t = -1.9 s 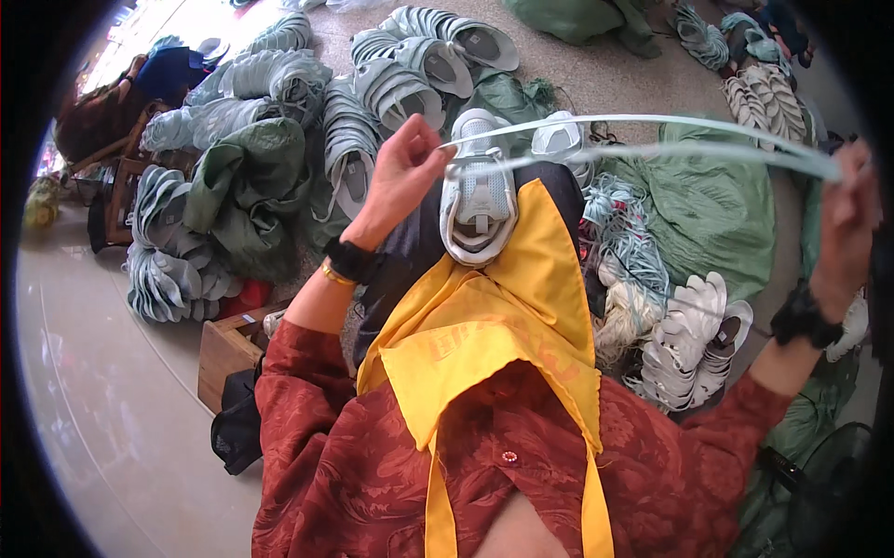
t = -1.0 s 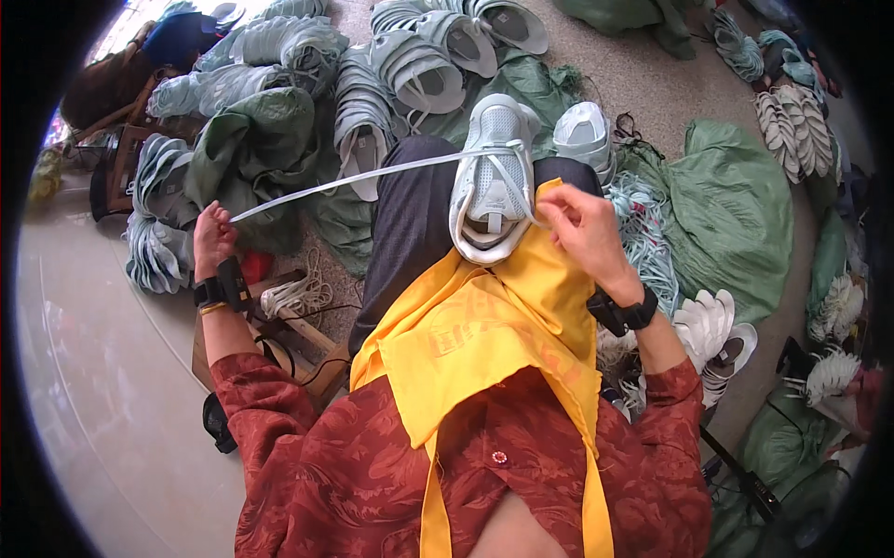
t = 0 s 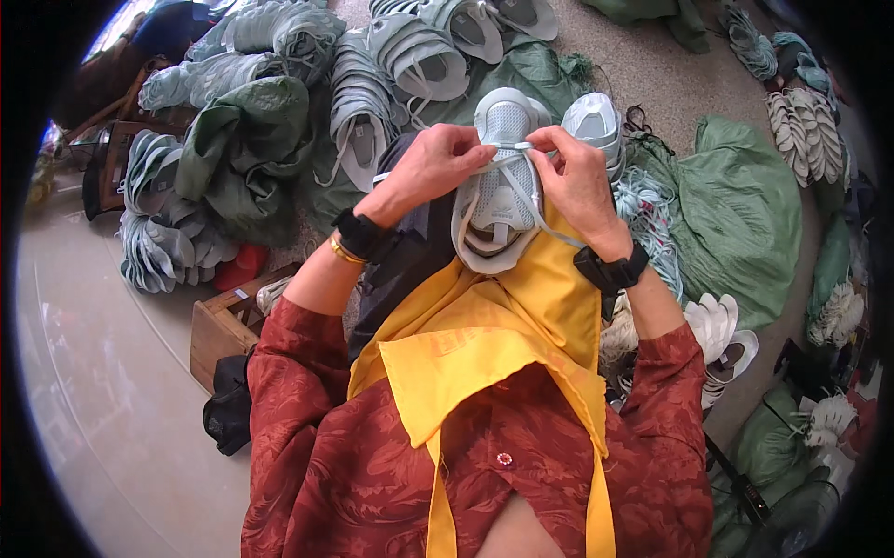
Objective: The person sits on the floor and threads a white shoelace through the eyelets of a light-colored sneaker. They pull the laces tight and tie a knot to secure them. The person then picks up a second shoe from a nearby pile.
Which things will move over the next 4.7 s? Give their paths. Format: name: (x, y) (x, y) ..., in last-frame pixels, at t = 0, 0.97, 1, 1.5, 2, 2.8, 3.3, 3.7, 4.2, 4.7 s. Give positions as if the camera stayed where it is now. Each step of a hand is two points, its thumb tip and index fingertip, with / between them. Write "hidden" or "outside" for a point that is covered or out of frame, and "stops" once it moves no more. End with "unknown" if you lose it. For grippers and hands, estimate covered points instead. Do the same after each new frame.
left hand: (489, 157)/(476, 154) (490, 141)/(482, 143) (489, 141)/(482, 144) (494, 139)/(487, 144) (491, 138)/(485, 144) (489, 159)/(473, 151) (489, 163)/(475, 158) (469, 166)/(459, 159) (492, 180)/(473, 165) (473, 181)/(463, 169)
right hand: (533, 152)/(534, 140) (533, 151)/(536, 143) (533, 151)/(536, 143) (532, 151)/(535, 145) (520, 191)/(535, 181) (534, 175)/(543, 174) (547, 194)/(553, 197) (541, 194)/(546, 192) (531, 202)/(548, 193) (567, 200)/(572, 187)

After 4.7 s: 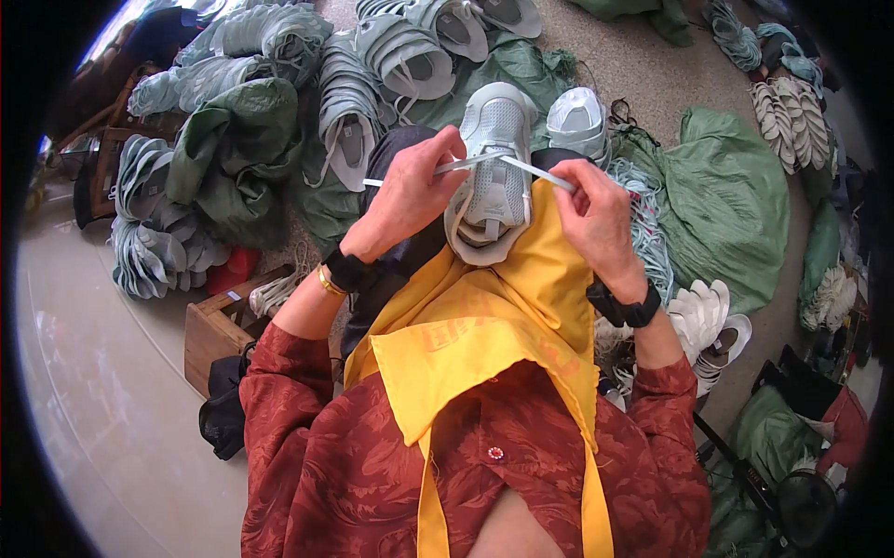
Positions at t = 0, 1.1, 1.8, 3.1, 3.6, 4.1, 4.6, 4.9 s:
pale flat shoelace: (499, 156) (477, 151) (478, 150) (492, 147) stops
left hand: (464, 172)/(454, 160) (220, 192)/(214, 194) (164, 217)/(163, 221) (450, 166)/(441, 163) (458, 147)/(455, 149) (455, 152)/(449, 154) (465, 147)/(454, 148) (463, 150)/(453, 151)
right hand: (556, 188)/(560, 176) (704, 254)/(701, 242) (725, 277)/(723, 267) (538, 160)/(532, 155) (537, 154)/(529, 143) (526, 159)/(525, 153) stops

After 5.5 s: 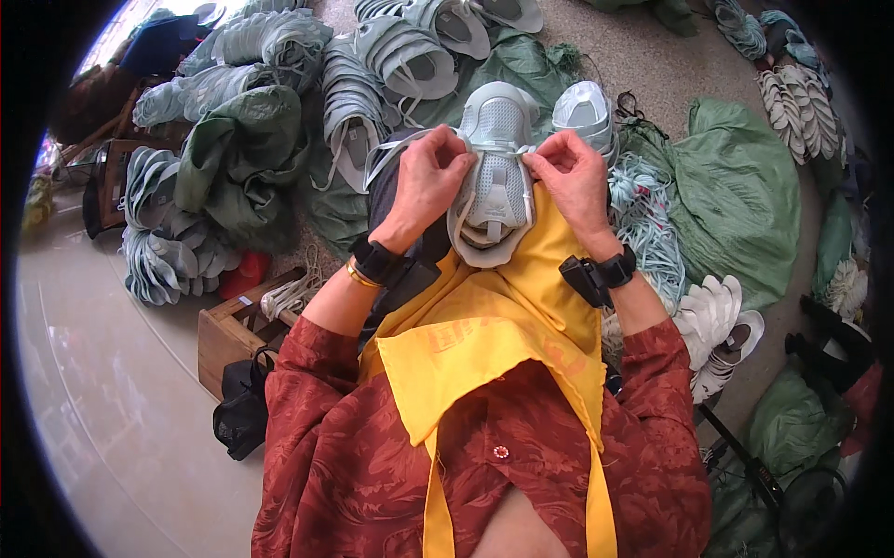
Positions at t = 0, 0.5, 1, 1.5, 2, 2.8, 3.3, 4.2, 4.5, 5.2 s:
light blue sneaker upper: (493, 174) (492, 172) (448, 163) (445, 156) (464, 135) (467, 132) (489, 163) (488, 203) (488, 207) (481, 199)
pale flat shoelace: (493, 148) (492, 149) (485, 147) (468, 145) (450, 134) (449, 131) (493, 218) (517, 141) (534, 147) (537, 145)
left hand: (470, 157)/(460, 157) (466, 154)/(445, 152) (452, 150)/(445, 155) (454, 162)/(446, 154) (451, 161)/(443, 155) (447, 156)/(441, 150) (468, 154)/(465, 149) (512, 182)/(505, 166) (517, 186)/(508, 173) (509, 165)/(518, 148)
right hand: (529, 154)/(536, 153) (523, 172)/(529, 159) (508, 167)/(511, 158) (497, 161)/(501, 161) (463, 165)/(466, 154) (459, 164)/(464, 155) (525, 291)/(535, 295) (591, 154)/(577, 162) (622, 154)/(604, 164) (625, 130)/(599, 136)

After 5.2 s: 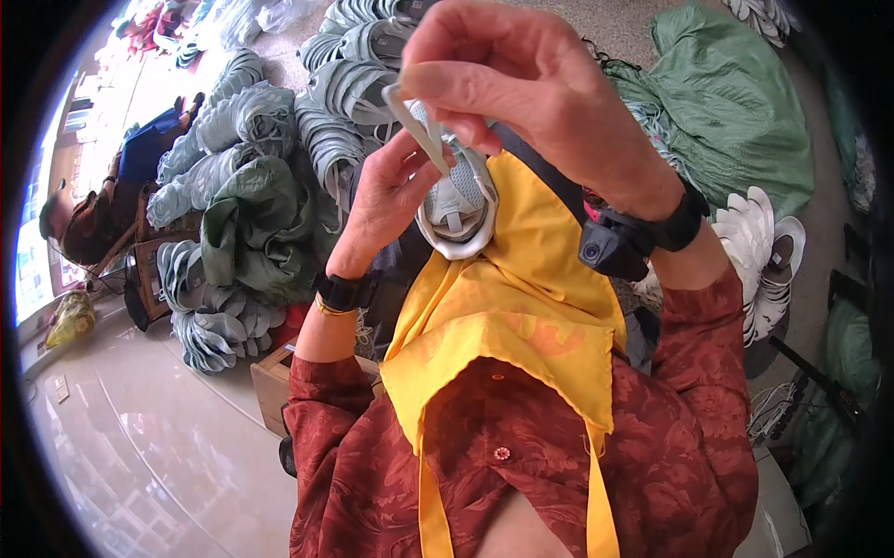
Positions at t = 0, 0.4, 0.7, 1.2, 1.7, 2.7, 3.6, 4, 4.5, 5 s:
light blue sneaker upper: (455, 195) (453, 171) (453, 171) (453, 170) (453, 171) (455, 169) (453, 168) (450, 169) stops
pale flat shoelace: (425, 133) (450, 157) (445, 160) (443, 153) (446, 154) (446, 158) (446, 157) (441, 160) stops
left hand: (441, 157)/(445, 138) (307, 190)/(317, 214) (252, 249)/(262, 266) (422, 161)/(410, 155) (422, 151)/(416, 151) (433, 169)/(421, 171) (429, 165)/(417, 167) (420, 177)/(405, 178) (411, 179)/(401, 181) (375, 203)/(366, 203)
right hand: (414, 87)/(413, 104) (675, 142)/(672, 149) (745, 177)/(737, 174) (486, 160)/(492, 154) (481, 175)/(490, 174) (465, 147)/(467, 140) (466, 144)/(468, 135) (487, 175)/(496, 168) (499, 152)/(501, 147) (556, 143)/(555, 139)

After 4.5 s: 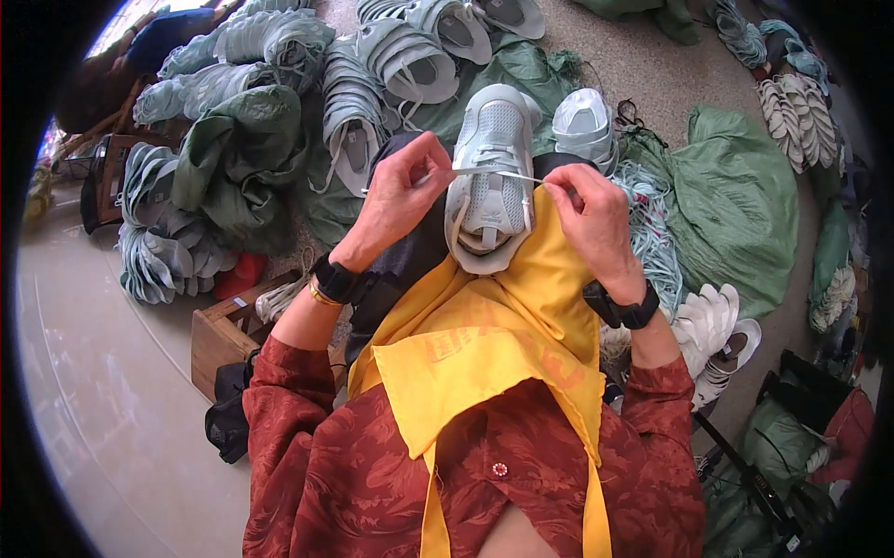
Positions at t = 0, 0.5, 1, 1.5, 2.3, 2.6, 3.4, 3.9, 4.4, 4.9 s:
pale flat shoelace: (493, 170) (494, 167) (494, 177) (488, 174) (465, 162) (469, 164) (485, 168) (491, 164) stops
left hand: (454, 173)/(443, 171) (409, 183)/(401, 180) (325, 209)/(316, 205) (292, 202)/(285, 200) (184, 203)/(179, 206) (185, 211)/(182, 213) (191, 193)/(188, 194) (340, 224)/(332, 230) (442, 172)/(438, 176) (449, 168)/(447, 173)
right hand: (553, 185)/(556, 181) (602, 197)/(604, 193) (655, 244)/(658, 243) (661, 245)/(661, 242) (716, 250)/(715, 247) (721, 260)/(721, 254) (687, 257)/(686, 262) (619, 224)/(612, 214) (538, 161)/(532, 151) (539, 175)/(540, 170)

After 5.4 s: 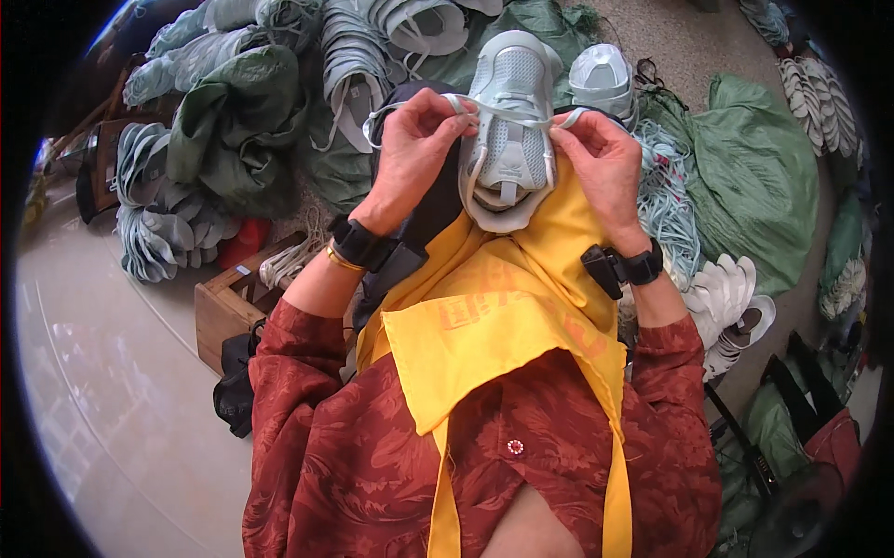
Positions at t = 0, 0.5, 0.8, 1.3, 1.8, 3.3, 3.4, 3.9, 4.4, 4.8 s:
pale flat shoelace: (508, 114) (510, 114) (508, 115) (510, 117) (513, 115) (497, 113) (501, 113) (570, 101) (532, 126) (510, 122)
left hand: (465, 114)/(461, 119) (472, 117)/(465, 121) (478, 119)/(471, 120) (478, 122)/(467, 124) (480, 123)/(471, 117) (472, 120)/(469, 113) (471, 120)/(467, 113) (538, 131)/(548, 117) (427, 91)/(421, 112) (284, 108)/(283, 135)
right hand: (555, 127)/(555, 120) (558, 128)/(557, 121) (552, 129)/(555, 123) (551, 128)/(560, 129) (552, 139)/(560, 127) (533, 118)/(541, 118) (551, 117)/(559, 120) (659, 73)/(636, 71) (721, 159)/(712, 169) (745, 229)/(739, 225)

